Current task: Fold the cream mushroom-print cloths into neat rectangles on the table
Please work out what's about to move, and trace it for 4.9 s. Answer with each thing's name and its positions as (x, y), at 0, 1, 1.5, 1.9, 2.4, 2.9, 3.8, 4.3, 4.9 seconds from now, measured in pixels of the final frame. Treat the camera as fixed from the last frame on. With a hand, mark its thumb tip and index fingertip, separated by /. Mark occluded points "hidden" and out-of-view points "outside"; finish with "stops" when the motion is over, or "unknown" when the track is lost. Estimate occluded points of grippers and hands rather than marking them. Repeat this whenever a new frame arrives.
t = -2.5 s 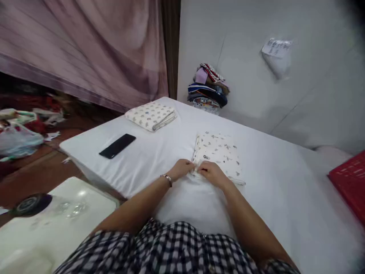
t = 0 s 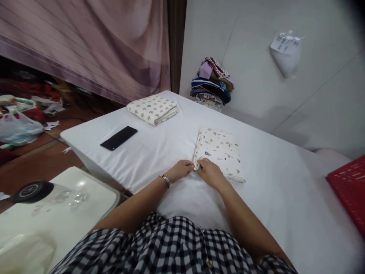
left hand: (196, 167)/(192, 172) (196, 169)/(197, 173) (195, 169)/(195, 174) (194, 161)/(194, 163) (194, 162)/(193, 163) (199, 166)/(196, 173) (196, 168)/(194, 169) (198, 169)/(195, 164) (199, 169)/(195, 164)
right hand: (197, 171)/(197, 169) (201, 168)/(198, 163) (198, 173)/(194, 164) (199, 170)/(195, 163) (202, 168)/(200, 161) (198, 170)/(199, 161) (202, 168)/(201, 160) (201, 170)/(199, 162) (206, 136)/(206, 138)

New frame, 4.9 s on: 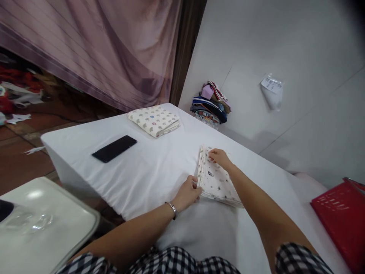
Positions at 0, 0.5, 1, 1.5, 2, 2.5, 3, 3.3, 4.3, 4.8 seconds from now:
left hand: (202, 190)/(198, 183) (199, 190)/(197, 187) (198, 191)/(197, 188) (198, 191)/(197, 188) (198, 190)/(197, 188) (198, 188)/(197, 186) (203, 180)/(199, 177) (215, 171)/(211, 161) (213, 153)/(208, 147) (209, 170)/(206, 158)
right hand: (209, 154)/(209, 156) (203, 149)/(207, 147) unknown

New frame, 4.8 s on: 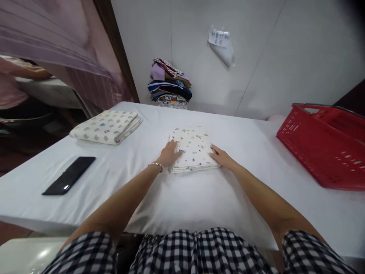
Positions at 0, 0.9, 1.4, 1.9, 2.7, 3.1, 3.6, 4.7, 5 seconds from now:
left hand: (182, 151)/(177, 142) (181, 166)/(177, 156) (180, 169)/(179, 160) (183, 173)/(181, 161) (171, 168)/(172, 169) (175, 174)/(173, 174) (175, 177)/(173, 175) stops
right hand: (209, 153)/(211, 145) (217, 160)/(216, 152) (216, 164)/(214, 154) (220, 165)/(216, 157) (204, 168)/(199, 166) (180, 170)/(178, 170) (181, 166)/(180, 170) (178, 172)/(178, 172) (178, 170)/(178, 173)

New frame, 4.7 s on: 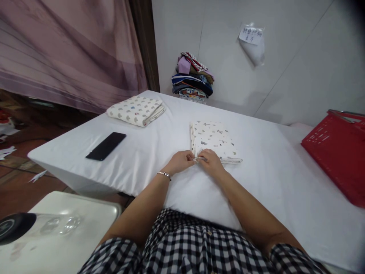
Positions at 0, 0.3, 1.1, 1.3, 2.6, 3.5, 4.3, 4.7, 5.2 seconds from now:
left hand: (196, 162)/(194, 161) (193, 163)/(194, 161) (194, 162)/(194, 161) (195, 163)/(195, 161) (196, 161)/(196, 161) (194, 160)/(196, 160) (196, 155)/(193, 160) stops
right hand: (198, 159)/(197, 160) (198, 157)/(198, 160) (198, 158)/(198, 160) (198, 157)/(199, 160) (200, 156)/(201, 159) (199, 157)/(200, 159) (196, 161)/(194, 160) (215, 161)/(210, 158) (240, 162)/(238, 158)

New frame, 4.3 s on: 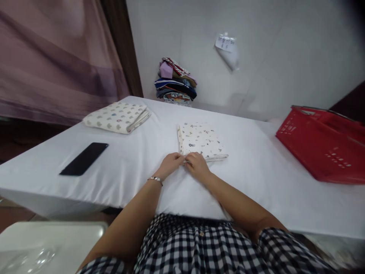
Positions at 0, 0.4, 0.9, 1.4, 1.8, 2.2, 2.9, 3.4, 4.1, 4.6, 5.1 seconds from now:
left hand: (185, 157)/(183, 163) (185, 158)/(182, 162) (184, 158)/(182, 161) (184, 159)/(183, 161) (184, 159)/(183, 161) (185, 159)/(184, 162) (187, 162)/(186, 165) (194, 145)/(190, 138) (181, 127)/(178, 128) (183, 126)/(179, 125) (186, 125)/(182, 124)
right hand: (186, 163)/(184, 162) (204, 160)/(199, 158) (227, 159)/(225, 155) (227, 156)/(225, 155) (226, 157)/(225, 155) (229, 157)/(226, 154) (231, 158)/(227, 154) (212, 153)/(211, 146) (211, 156)/(210, 148) (211, 156)/(209, 148) (218, 148)/(221, 143)

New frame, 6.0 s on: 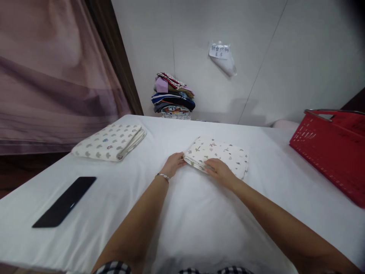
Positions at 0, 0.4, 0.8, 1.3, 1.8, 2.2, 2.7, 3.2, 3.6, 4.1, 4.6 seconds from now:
left hand: (184, 153)/(185, 155) (186, 160)/(186, 156) (187, 161)/(188, 155) (186, 162)/(185, 156) (187, 162)/(188, 154) (187, 160)/(187, 152) stops
right hand: (205, 168)/(202, 165) (192, 164)/(190, 155) (194, 161)/(190, 157) (193, 163)/(190, 157) (192, 164)/(189, 157) (217, 176)/(214, 165) (252, 181)/(246, 178) (240, 180)/(234, 175) (246, 176)/(242, 178) (245, 185)/(240, 183) (245, 184)/(241, 185)

